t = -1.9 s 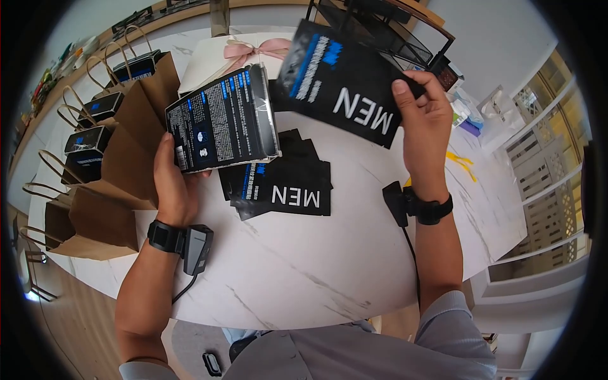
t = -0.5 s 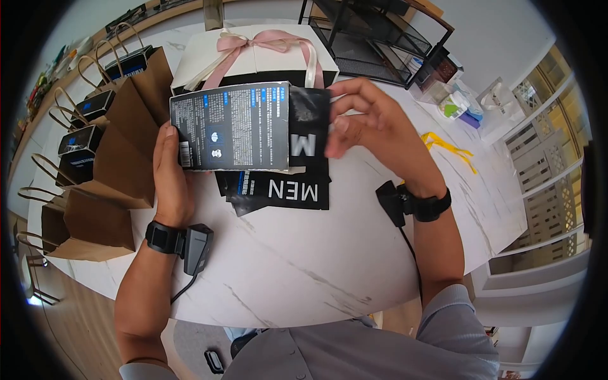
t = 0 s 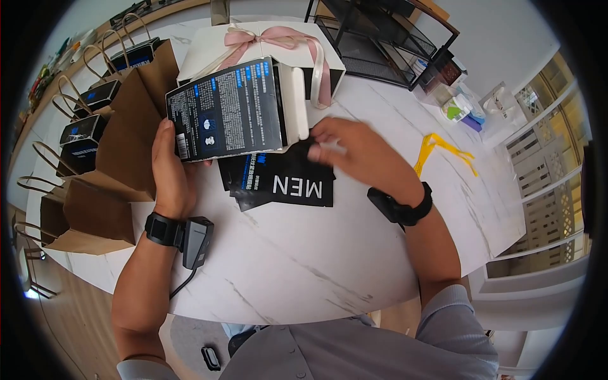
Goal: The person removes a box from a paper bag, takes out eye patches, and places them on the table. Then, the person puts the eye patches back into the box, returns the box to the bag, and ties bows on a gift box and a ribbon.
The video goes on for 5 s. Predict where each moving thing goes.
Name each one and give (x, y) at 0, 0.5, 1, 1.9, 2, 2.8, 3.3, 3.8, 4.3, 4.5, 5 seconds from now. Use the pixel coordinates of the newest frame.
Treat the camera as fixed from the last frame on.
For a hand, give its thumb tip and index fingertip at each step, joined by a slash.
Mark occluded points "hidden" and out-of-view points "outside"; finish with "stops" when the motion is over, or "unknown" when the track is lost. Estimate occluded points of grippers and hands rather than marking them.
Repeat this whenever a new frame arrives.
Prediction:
black eye patch box: (230, 110) (221, 107) (222, 109) (233, 123) (238, 125) (224, 109) (214, 103) (215, 106) (221, 116) (237, 125) (233, 118)
black MEN sachet: (287, 180) (320, 126) (347, 82) (350, 132) (353, 135) hidden hidden hidden hidden hidden hidden
black MEN sachet: hidden (287, 178) (287, 178) (287, 178) (287, 178) (287, 178) (271, 171) (370, 42) (359, 133) (372, 146) (317, 126)
left hand: (168, 121)/(188, 115) (164, 122)/(182, 115) (165, 122)/(184, 114) (172, 121)/(189, 109) (177, 120)/(192, 107) (166, 122)/(185, 113) (158, 123)/(178, 117) (156, 122)/(176, 116) (162, 118)/(180, 111) (172, 119)/(188, 106) (169, 117)/(191, 106)
right hand: (313, 155)/(319, 136) (344, 115)/(349, 110) (384, 84)/(380, 77) (375, 112)/(364, 108) (372, 115)/(362, 110) (327, 128)/(323, 118) (301, 151)/(301, 130) (402, 54)/(394, 54) (360, 107)/(359, 103) (351, 114)/(354, 104) (313, 118)/(310, 96)

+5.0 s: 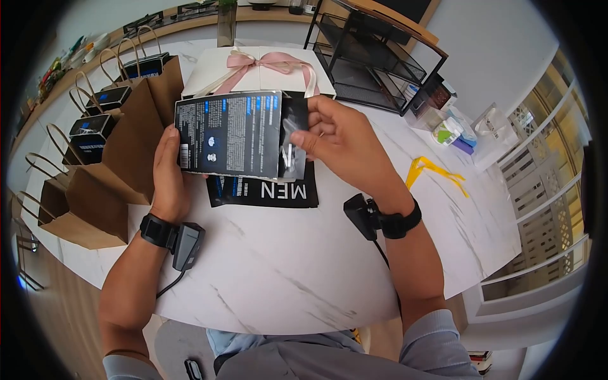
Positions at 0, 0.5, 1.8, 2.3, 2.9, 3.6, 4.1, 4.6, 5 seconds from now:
black eye patch box: (229, 134) (220, 126) (213, 120) (227, 135) (234, 140) (210, 122) (211, 128) (224, 138) (221, 136)
black MEN sachet: (273, 191) (273, 191) (322, 86) (321, 128) (286, 137) hidden hidden hidden hidden
black MEN sachet: hidden hidden (268, 189) (268, 189) (268, 189) (310, 141) (319, 112) (316, 147) (300, 132)
left hand: (172, 128)/(192, 120) (166, 131)/(185, 126) (161, 127)/(184, 128) (171, 126)/(191, 125) (173, 127)/(196, 124) (160, 131)/(181, 130) (162, 130)/(182, 128) (169, 126)/(190, 125) (168, 130)/(186, 126)
right hand: (299, 135)/(298, 116) (306, 139)/(306, 135) (373, 83)/(371, 78) (345, 107)/(342, 98) (286, 129)/(293, 130) (327, 130)/(333, 121) (350, 99)/(351, 95) (327, 127)/(338, 116) (321, 132)/(318, 118)

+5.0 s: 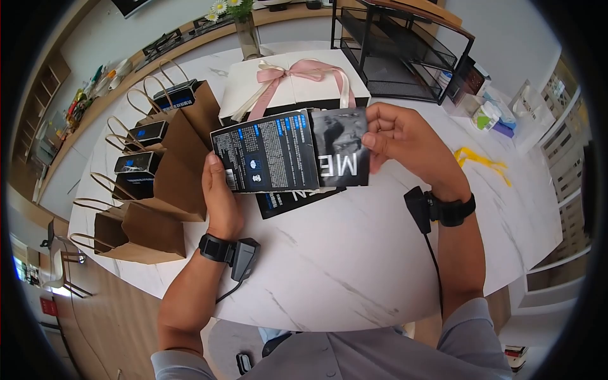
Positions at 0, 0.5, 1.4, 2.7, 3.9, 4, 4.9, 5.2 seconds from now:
black eye patch box: (264, 153) (251, 142) (253, 142) (246, 134) (245, 139) (245, 138) (285, 150) (276, 154)
black MEN sachet: (290, 200) (290, 200) (320, 136) hidden hidden hidden hidden hidden
left hand: (212, 155)/(229, 147) (205, 157)/(225, 154) (201, 156)/(222, 151) (217, 157)/(235, 152) (215, 156)/(238, 149) (215, 156)/(238, 148) (229, 153)/(265, 153) (245, 158)/(265, 156)
right hand: (359, 147)/(355, 132) (327, 133)/(335, 129) (372, 118)/(371, 108) (291, 178)/(298, 82) (262, 137)/(240, 83) (265, 137)/(249, 79) (305, 132)/(269, 126) (246, 172)/(214, 159)

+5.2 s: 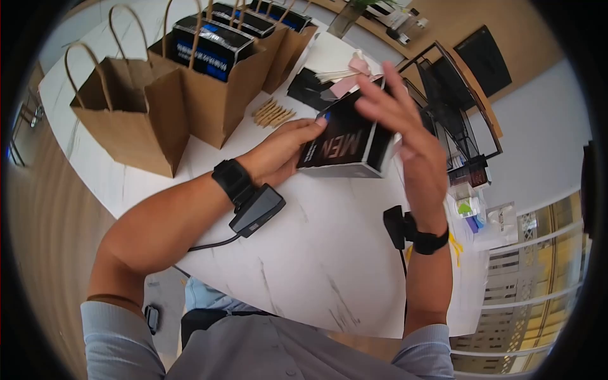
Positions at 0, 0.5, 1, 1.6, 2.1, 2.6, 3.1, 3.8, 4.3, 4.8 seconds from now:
black eye patch box: (348, 135) (360, 121) (402, 64) hidden hidden (120, 85) (128, 97) stops
wooden clothespin: hidden hidden hidden hidden hidden hidden hidden (280, 117) (352, 127) (367, 155)
left hand: (324, 118)/(334, 129) (326, 126)/(322, 104) (327, 149)/(333, 121) (342, 160)/(350, 153) (343, 158)/(354, 146) (334, 170)/(348, 156) (334, 164)/(342, 148) (326, 186)/(338, 196) (335, 166)/(343, 170) (369, 166)/(362, 172)
right hand: (397, 143)/(361, 106) (392, 104)/(414, 62) (457, 31)/(472, 26) unknown

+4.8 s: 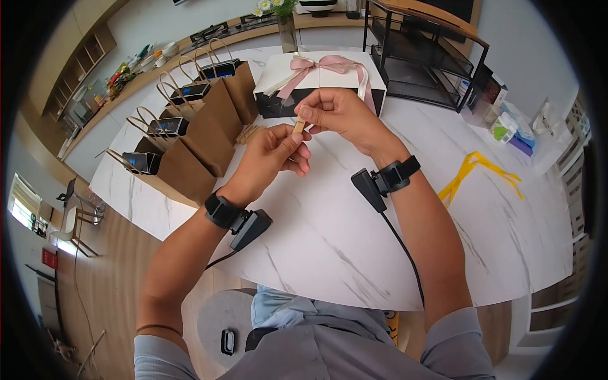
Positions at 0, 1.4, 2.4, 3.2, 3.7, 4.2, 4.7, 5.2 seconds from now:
wooden clothespin: (299, 126) (302, 146) (290, 154) (290, 147) (252, 133) (128, 107) (126, 113) (126, 120)
left hand: (301, 133)/(309, 142) (128, 153)/(133, 108) (141, 158)/(139, 149) (130, 162)/(133, 135) (118, 133)/(124, 136) (125, 120)/(133, 115) (121, 121)/(128, 122) (122, 117)/(127, 122)
right hand: (299, 110)/(298, 111) (297, 144)/(296, 147) (284, 156)/(282, 156) (284, 140)/(284, 151) (243, 121)/(245, 125) (120, 88)/(127, 96) (118, 91)/(126, 97) (113, 98)/(122, 98)

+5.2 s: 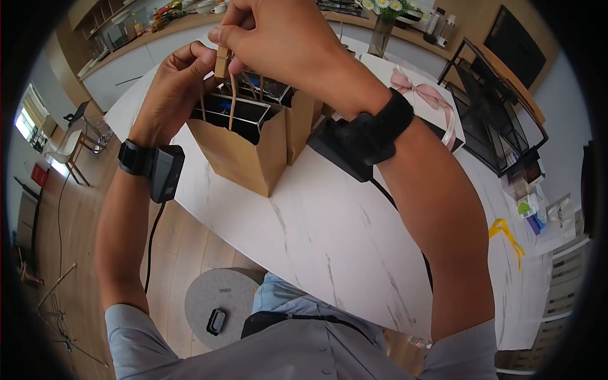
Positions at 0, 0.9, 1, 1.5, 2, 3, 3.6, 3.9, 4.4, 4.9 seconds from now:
wooden clothespin: hidden hidden hidden hidden (338, 130) (346, 119) (324, 51) (300, 31) (319, 27) (296, 36)
left hand: (211, 52)/(213, 62) (215, 70)/(218, 60) (215, 70)/(218, 60) (203, 68)/(211, 60) (230, 72)/(256, 22) (258, 44)/(258, 42) (264, 44)/(266, 42) (263, 42)/(267, 43) (260, 43)/(260, 43) (258, 46)/(256, 44)
right hand: (221, 20)/(233, 26) (230, 32)/(242, 31) (229, 34)/(242, 35) (241, 9)/(259, 20) (354, 122)/(350, 122) (356, 124)/(347, 113) (319, 39)/(312, 41) (303, 10)/(293, 14) (321, 6)/(304, 17) (290, 22)/(290, 19)

